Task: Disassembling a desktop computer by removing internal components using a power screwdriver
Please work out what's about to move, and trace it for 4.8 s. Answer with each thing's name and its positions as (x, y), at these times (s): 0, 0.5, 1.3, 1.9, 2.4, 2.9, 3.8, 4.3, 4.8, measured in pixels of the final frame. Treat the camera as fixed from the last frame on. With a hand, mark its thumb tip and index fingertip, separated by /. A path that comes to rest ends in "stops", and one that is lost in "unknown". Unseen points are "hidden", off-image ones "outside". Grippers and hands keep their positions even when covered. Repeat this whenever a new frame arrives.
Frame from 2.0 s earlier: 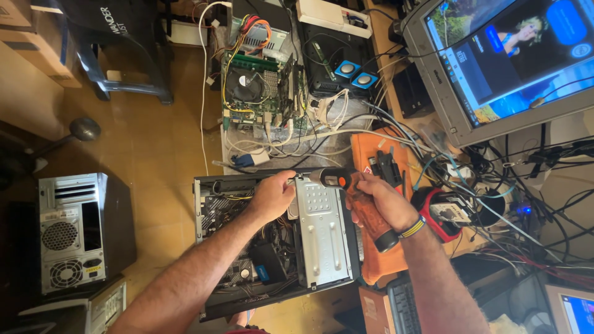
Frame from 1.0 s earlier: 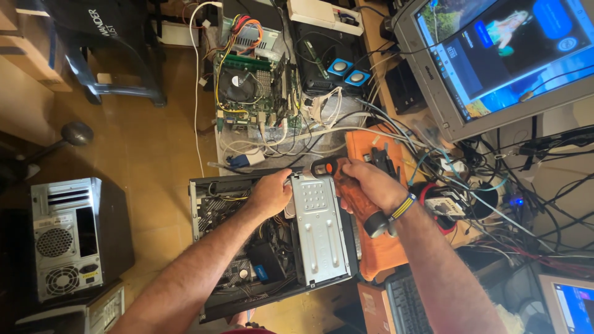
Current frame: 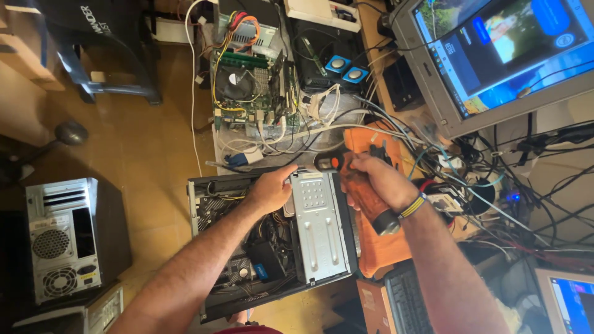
orange and black power screwdriver: (355, 184) (352, 185) (345, 184) (343, 181) (342, 180) (342, 181) (345, 182) (372, 204) (396, 300)
left hand: (290, 189)/(300, 167) (288, 187)/(300, 170) (291, 179)/(297, 167) (290, 174)/(297, 166) (291, 173)/(298, 168) (295, 171)/(298, 171) (299, 175)/(298, 170) (298, 173)/(293, 169) (307, 181)/(303, 182)
right hand: (353, 163)/(343, 166) (348, 166)/(337, 168) (338, 163)/(331, 167) (336, 162)/(332, 166) (331, 159)/(328, 165) (332, 162)/(328, 168) (339, 164)/(332, 168) (366, 202)/(359, 199) (416, 323)/(383, 282)

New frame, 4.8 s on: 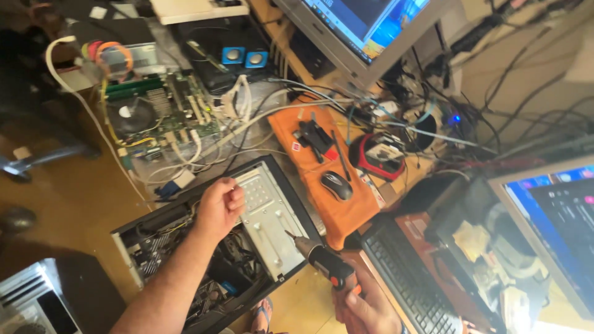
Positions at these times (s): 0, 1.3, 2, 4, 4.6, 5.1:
orange and black power screwdriver: (338, 274) (395, 312) (371, 290) outside hidden hidden
left hand: (234, 187)/(229, 190) (356, 201)/(367, 197) (250, 247)/(243, 237) unknown
right hand: (353, 292)/(328, 259) (395, 321)/(396, 297) (368, 323)/(374, 269) outside (305, 281)/(316, 252) (257, 266)/(294, 223)

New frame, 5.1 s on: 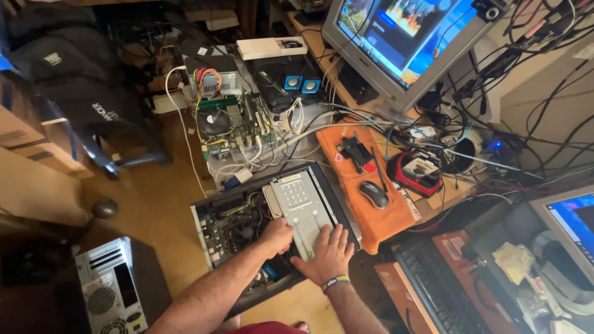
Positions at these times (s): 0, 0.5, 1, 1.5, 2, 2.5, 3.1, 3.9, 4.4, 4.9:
silver metal drive cage with hard drive: (303, 212) (305, 203) (303, 196) (306, 199) (314, 206) (319, 206) (318, 204) (316, 202) (322, 190) (321, 196)
black SSD with blue label: (273, 266) (273, 266) (273, 266) (273, 266) (286, 238) (285, 234) (293, 240) (269, 236) (280, 237) (268, 241)
left hand: (289, 230)/(292, 232) (298, 223)/(296, 229) (307, 225)/(305, 220) (268, 213)/(263, 200) (285, 213)/(284, 215) (286, 206)/(284, 207) (288, 216)/(290, 213) (280, 213)/(281, 216) (282, 210)/(282, 216) (281, 211)/(277, 216)
right hand: (292, 260)/(329, 225) (307, 253)/(322, 223) (320, 236)/(320, 219) (326, 235)/(325, 220) (337, 227)/(333, 215) (339, 225)/(336, 217) (337, 223)/(334, 220) (333, 222)/(332, 217) (343, 200)/(340, 193) (343, 196)/(339, 190)

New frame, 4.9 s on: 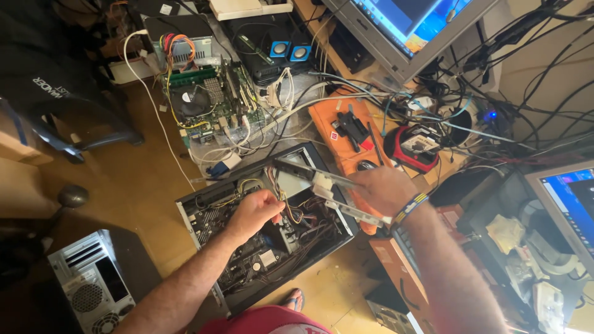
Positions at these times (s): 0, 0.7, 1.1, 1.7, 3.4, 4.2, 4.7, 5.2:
orange and black power screwdriver: hidden hidden hidden hidden (346, 293) (370, 282) (401, 266) (369, 232)
silver metal drive cage with hard drive: (329, 190) (338, 187) (321, 171) (308, 166) hidden (299, 159) (306, 162) (303, 163)
left hand: (284, 206)/(279, 212) (309, 208)/(309, 189) (300, 211)/(298, 208) (302, 197)/(296, 194) (155, 293)/(148, 295) (295, 183)/(288, 182) (305, 209)/(302, 195) (305, 205)/(302, 198)
right hand: (352, 187)/(345, 180) (340, 151)/(345, 156) (356, 130)/(364, 102) (338, 238)/(341, 224) (343, 307)/(358, 315) unknown

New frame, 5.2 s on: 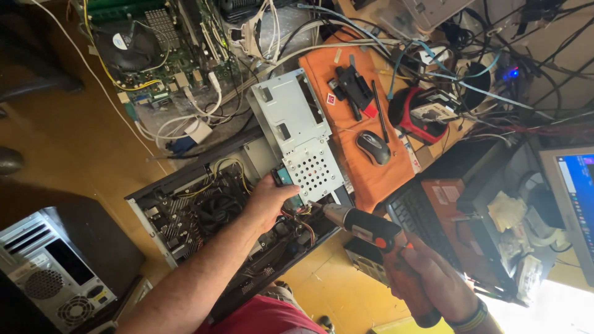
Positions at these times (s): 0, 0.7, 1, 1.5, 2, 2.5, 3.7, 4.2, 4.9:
orange and black power screwdriver: (382, 238) (381, 237) (381, 237) (369, 228) (368, 219) (366, 218) (368, 217) (395, 224) (294, 220)
left hand: (299, 191)/(294, 180) (300, 190)/(292, 180) (300, 191)/(292, 181) (300, 190)/(297, 179) (302, 189)/(298, 180) (302, 190)/(295, 183) (304, 186)/(296, 178) (301, 187)/(277, 175) (273, 185)/(294, 193)
right hand: (406, 248)/(383, 256) (402, 248)/(378, 252) (402, 248)/(379, 257) (382, 231)/(375, 242) (387, 221)/(379, 231) (383, 221)/(377, 238) (388, 220)/(382, 238) (415, 227)/(400, 239) (290, 251)/(308, 224)

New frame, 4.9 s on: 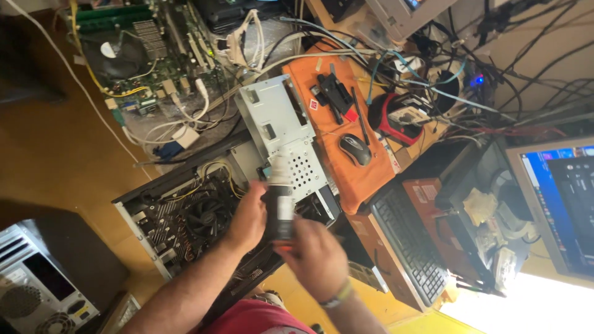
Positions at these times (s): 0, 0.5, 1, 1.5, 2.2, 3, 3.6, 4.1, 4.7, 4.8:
orange and black power screwdriver: (281, 218) (249, 212) (251, 216) (252, 214) (251, 212) (249, 211) (253, 211) (273, 219) (342, 186) (339, 179)
left hand: (259, 186)/(280, 193) (238, 180)/(263, 201) (238, 179)/(267, 200) (238, 178)/(264, 196) (237, 175)/(265, 195) (236, 175)/(262, 193) (242, 180)/(264, 198) (228, 176)/(265, 188) (276, 173)/(269, 178) (279, 174)/(271, 177)
right hand: (278, 248)/(295, 222) (249, 247)/(264, 210) (290, 199)/(294, 194) (290, 202)/(297, 198) (323, 189)/(327, 180) (403, 147)/(399, 144) (259, 242)/(269, 214) (271, 247)/(284, 218) (360, 192)/(358, 202) (352, 192)/(347, 196)

